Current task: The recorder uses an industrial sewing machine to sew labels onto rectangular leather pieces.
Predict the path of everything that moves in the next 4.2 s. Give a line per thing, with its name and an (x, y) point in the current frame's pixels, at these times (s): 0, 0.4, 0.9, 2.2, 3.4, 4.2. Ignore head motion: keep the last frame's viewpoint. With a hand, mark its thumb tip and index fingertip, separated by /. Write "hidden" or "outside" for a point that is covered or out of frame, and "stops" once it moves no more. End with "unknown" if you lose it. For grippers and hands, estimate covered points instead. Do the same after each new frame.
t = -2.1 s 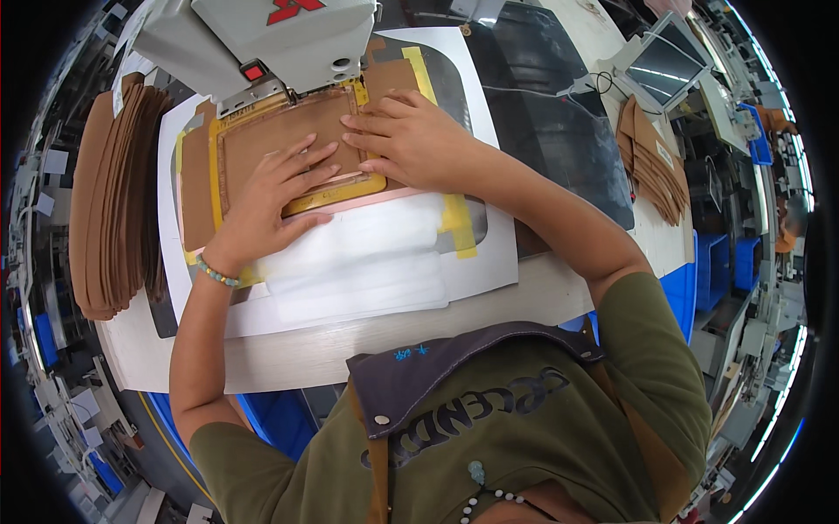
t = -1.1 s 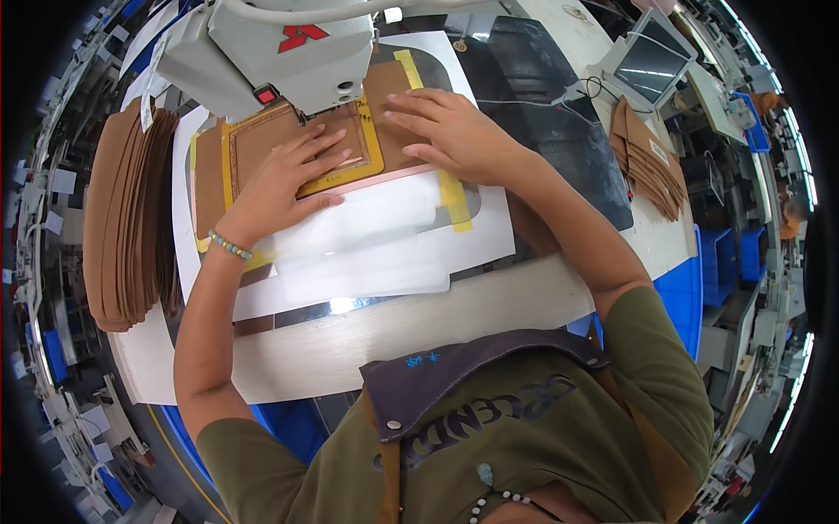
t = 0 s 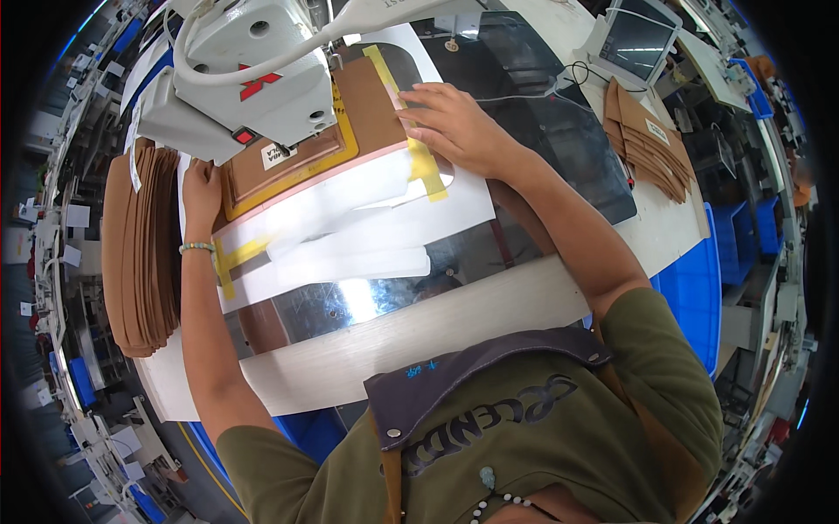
brown leather piece with label: (304, 149) (313, 142) (344, 125) (210, 389) hidden hidden
white backing strip: hidden hidden hidden hidden (528, 106) (442, 165)
left hand: (220, 165)/(214, 158) (217, 156)/(206, 149) (243, 164)/(231, 155) (196, 464)/(196, 461) (429, 231)/(437, 169) (412, 224)/(417, 183)
right hand: (414, 135)/(403, 117) (418, 130)/(408, 117) (437, 262)/(406, 208) (447, 161)/(451, 151) (554, 109)/(541, 97) (456, 155)/(443, 143)

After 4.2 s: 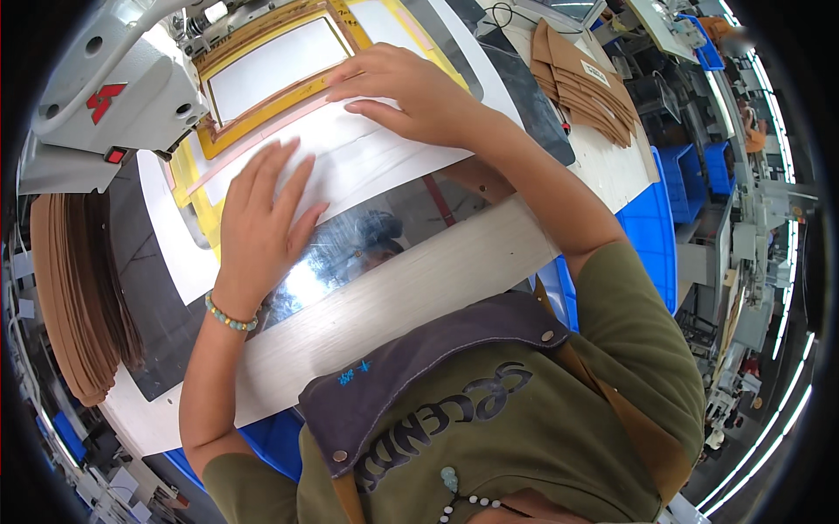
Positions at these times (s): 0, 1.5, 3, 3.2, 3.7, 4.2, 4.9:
white backing strip: (338, 131) (374, 221) (321, 139) (319, 137) (312, 135) (277, 156) (258, 171)
left hand: (314, 203)/(309, 158) (341, 248)/(330, 234) (280, 192)/(251, 146) (267, 189)/(242, 148) (261, 183)/(241, 153) (257, 183)/(237, 160) (242, 180)/(236, 165)
right hand: (353, 117)/(337, 107) (414, 223)/(416, 209) (362, 155)/(368, 90) (380, 145)/(378, 77) (382, 122)/(378, 91) (316, 147)/(298, 126) (282, 162)/(272, 146)

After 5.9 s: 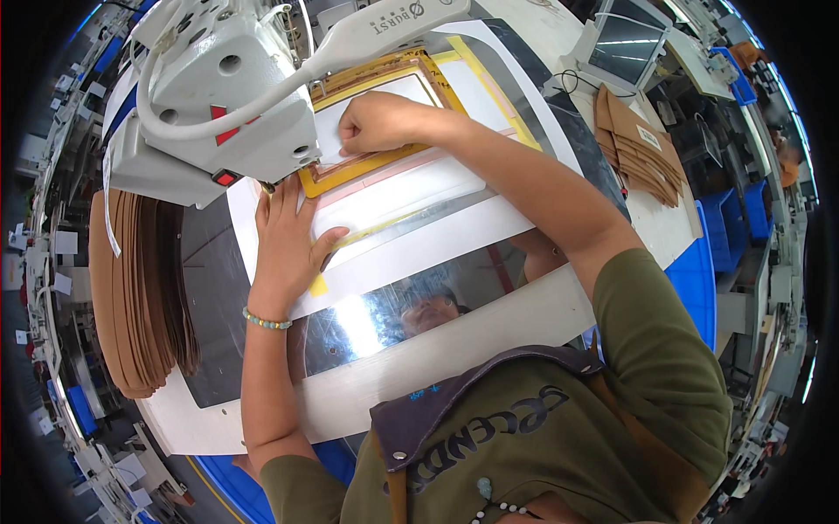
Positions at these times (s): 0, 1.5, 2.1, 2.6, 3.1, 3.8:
white backing strip: (336, 144) (375, 132) (378, 137) (368, 136) stops
plain brown leather piece: hidden hidden hidden (112, 288) (127, 246) (186, 253)
left hand: (346, 228)/(313, 177) (330, 219)/(312, 184) (336, 215)/(314, 180) (158, 227)/(144, 214) (109, 259)/(103, 255) (215, 262)/(208, 242)
right hand: (347, 155)/(363, 149) (442, 116)/(440, 117) (331, 144)/(325, 153) (415, 142)/(404, 123) (385, 155)/(379, 123) (388, 154)/(376, 128)

